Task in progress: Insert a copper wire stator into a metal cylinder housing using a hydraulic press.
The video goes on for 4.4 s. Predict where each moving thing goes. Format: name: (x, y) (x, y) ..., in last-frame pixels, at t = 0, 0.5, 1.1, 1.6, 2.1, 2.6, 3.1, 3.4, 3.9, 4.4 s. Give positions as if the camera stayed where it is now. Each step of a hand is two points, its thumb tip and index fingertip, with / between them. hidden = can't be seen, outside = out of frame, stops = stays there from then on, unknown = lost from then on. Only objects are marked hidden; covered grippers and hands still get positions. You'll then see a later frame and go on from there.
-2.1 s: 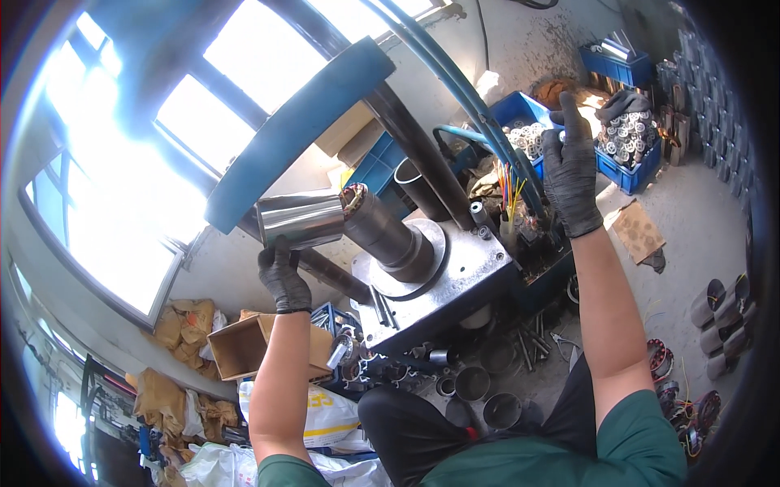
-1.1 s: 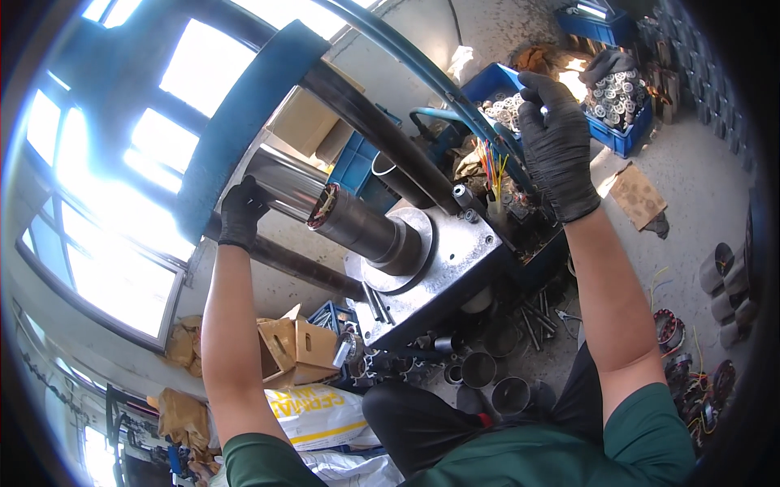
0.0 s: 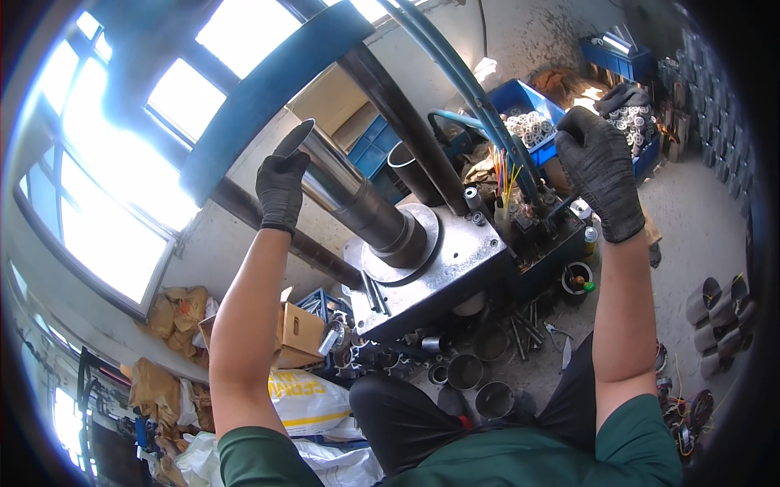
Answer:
shiny steel cylinder housing: (322, 168) (322, 165) (321, 160) (336, 155) (327, 159) (337, 155) (337, 146) (334, 148) (339, 141) (334, 149)
blue press lever with ball knob: (568, 202) (571, 199) (582, 224) (600, 227) stops
left hand: (305, 156)/(292, 163) (302, 151)/(293, 161) (338, 178)/(293, 170) (375, 190)/(333, 185) (377, 184)/(333, 182) stops
right hand: (562, 132)/(564, 130) (559, 138)/(565, 137) (607, 212)/(604, 204) (450, 206)/(418, 174) (296, 167)/(284, 141) (308, 147)/(317, 136) (311, 130)/(312, 130) (312, 130)/(297, 137) (320, 108)/(299, 123) (296, 132)/(299, 129)

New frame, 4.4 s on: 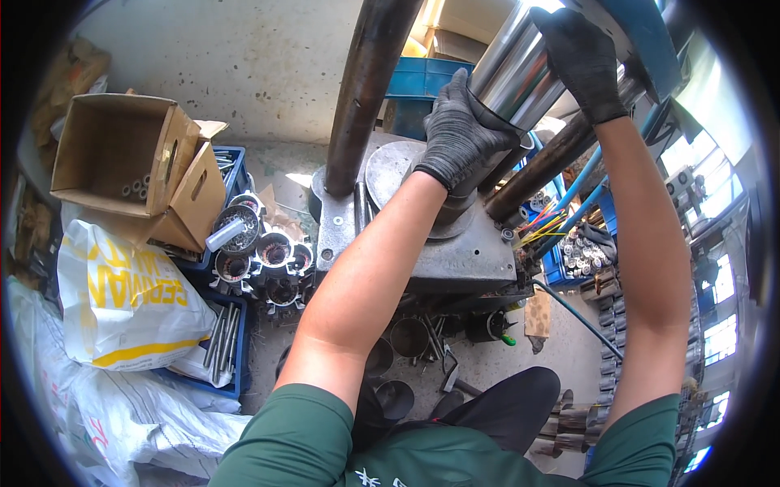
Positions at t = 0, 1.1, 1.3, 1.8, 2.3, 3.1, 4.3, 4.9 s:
shiny steel cylinder housing: (518, 68) (546, 76) (534, 74) (514, 120) stops
dark steel press sleeve: hidden (472, 166) (467, 165) (453, 150) (444, 142) (447, 145) stops
blue press lever with ball knob: (581, 318) (581, 318) (581, 318) (562, 321) (553, 331) (555, 333) (562, 329) (563, 332)
left hand: (519, 146)/(460, 71) (510, 135)/(474, 80) (502, 141)/(453, 73) (466, 196)/(427, 149) (436, 190)/(417, 149) stops
right hand: (540, 24)/(540, 26) (581, 73)/(586, 54) (595, 245)/(600, 239) (578, 375)/(572, 364) (560, 394)/(562, 391) (563, 393)/(564, 390) (577, 387)/(573, 382) (572, 393)/(572, 388)

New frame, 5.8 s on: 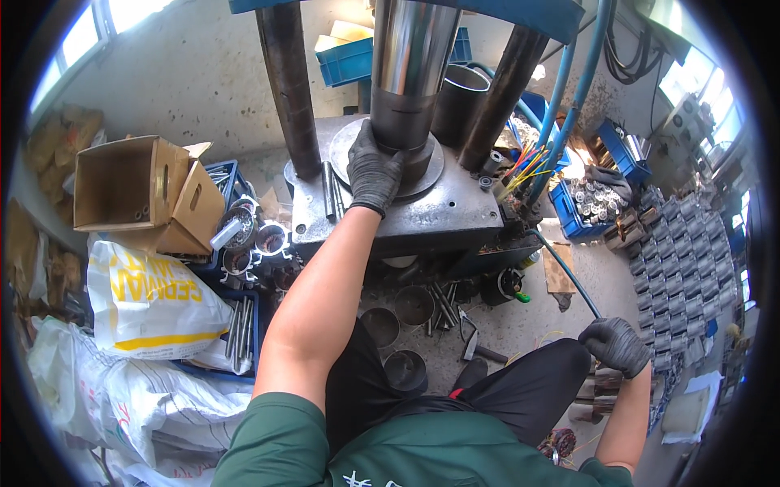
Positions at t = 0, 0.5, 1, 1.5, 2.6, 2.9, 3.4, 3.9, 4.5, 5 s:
blue press lever with ball knob: (573, 278) (574, 274) (575, 273) (574, 273) (575, 268) (577, 270) (577, 268) (574, 268) (589, 249) (589, 201)
right hand: (588, 344)/(585, 341) (594, 336)/(586, 330) (600, 332)/(589, 323) (600, 329)/(589, 321) (604, 327)/(592, 316) (603, 330)/(591, 321) (602, 326)/(591, 316) (602, 325)/(593, 312) (635, 250)/(638, 256) (632, 132)/(632, 124)

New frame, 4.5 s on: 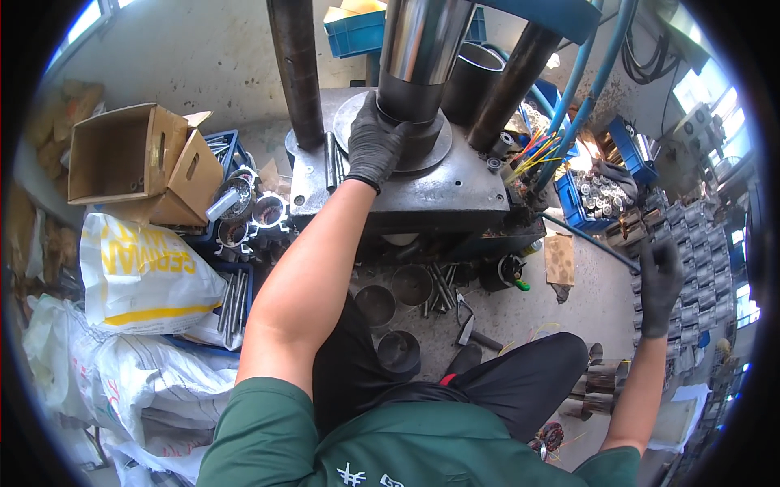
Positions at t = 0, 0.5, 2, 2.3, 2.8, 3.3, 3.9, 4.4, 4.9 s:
shiny steel cylinder housing: (425, 39) (425, 39) (425, 39) (425, 39) (424, 25) (456, 52) (508, 227) (505, 229) (574, 305)
dark steel press sleeve: (408, 97) (409, 100) (409, 100) (409, 100) (408, 102) (409, 107) (462, 165) (431, 150) (435, 175)
blue press lever with ball knob: (595, 242) (600, 194) (603, 208) (597, 250) (592, 258) stops
left hand: (410, 125)/(379, 95) (395, 184)/(387, 174) (401, 174)/(401, 166) (379, 133)/(376, 128) (441, 126)/(443, 128) (404, 109)/(439, 119) (442, 152)/(435, 142) (452, 122)/(439, 121) (452, 120)/(429, 114)
right hand: (641, 249)/(644, 255) (647, 130)/(647, 122) (651, 167)/(651, 165) (638, 264)/(642, 259) (456, 16)/outside (470, 87)/(462, 73) (517, 259)/(499, 231) (497, 238)/(488, 235) (578, 296)/(572, 289)

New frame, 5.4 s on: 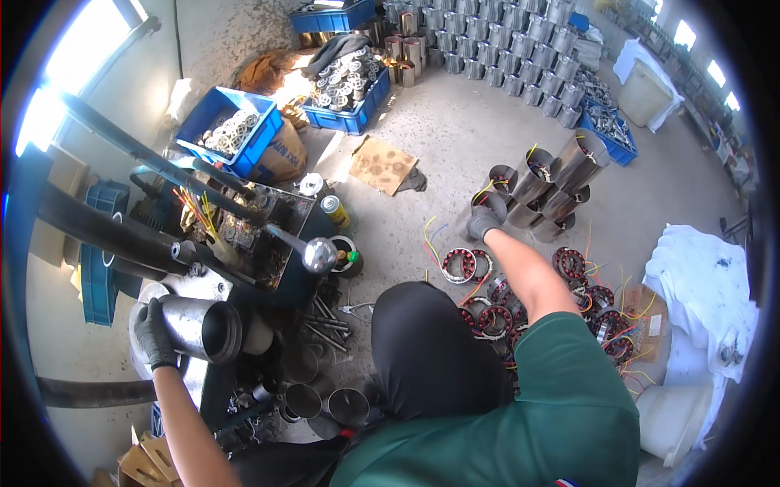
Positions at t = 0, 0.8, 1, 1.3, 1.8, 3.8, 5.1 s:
shiny steel cylinder housing: (485, 213) (471, 174) stops
dark steel press sleeve: (199, 328) (190, 344) (196, 340) (221, 318) (205, 316) (122, 332) (116, 330)
left hand: (152, 300)/(158, 305) (145, 311)/(153, 312) (151, 312)/(154, 310) (166, 313)/(164, 307) (191, 333)/(185, 336) (136, 388)/(133, 380) (148, 401)/(148, 397)
right hand: (472, 223)/(472, 219) (467, 177)/(469, 174) (450, 181)/(452, 180) (363, 257)/(357, 246) (213, 342)/(208, 321) (96, 345)/(87, 340) (498, 257)/(492, 250)

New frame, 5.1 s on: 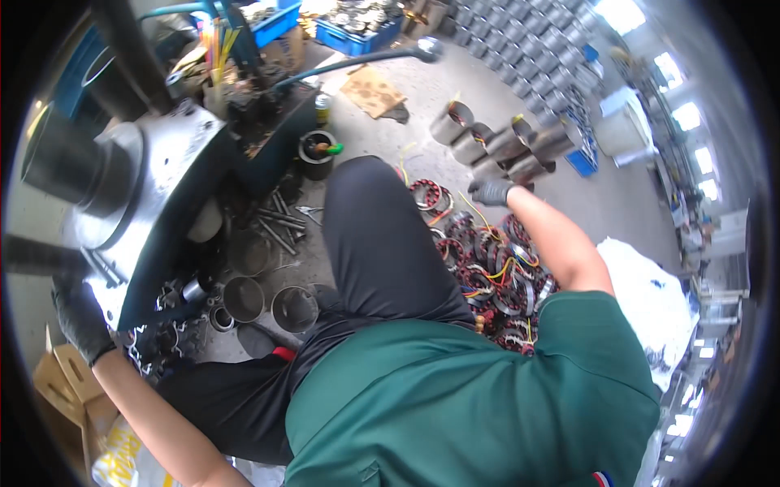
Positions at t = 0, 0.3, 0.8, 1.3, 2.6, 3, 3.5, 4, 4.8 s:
copper wire stator: hidden (507, 256) (514, 255) (507, 250) (179, 208) (188, 209) (178, 213) (188, 200) (201, 210)
left hand: (68, 285)/(68, 281) (87, 257)/(95, 268) (136, 259)/(133, 248) (199, 256)/(195, 241) (188, 243)/(156, 216) (169, 234)/(163, 228) (156, 236)/(160, 230) (209, 245)/(173, 214) (187, 231)/(181, 211)
right hand: (468, 192)/(461, 187) (510, 252)/(516, 243) (514, 251)/(517, 242) (505, 241)/(513, 233) (198, 164)/(175, 148) (203, 149)/(196, 175) (193, 162)/(193, 167) (223, 129)/(185, 192) (207, 153)/(187, 187)

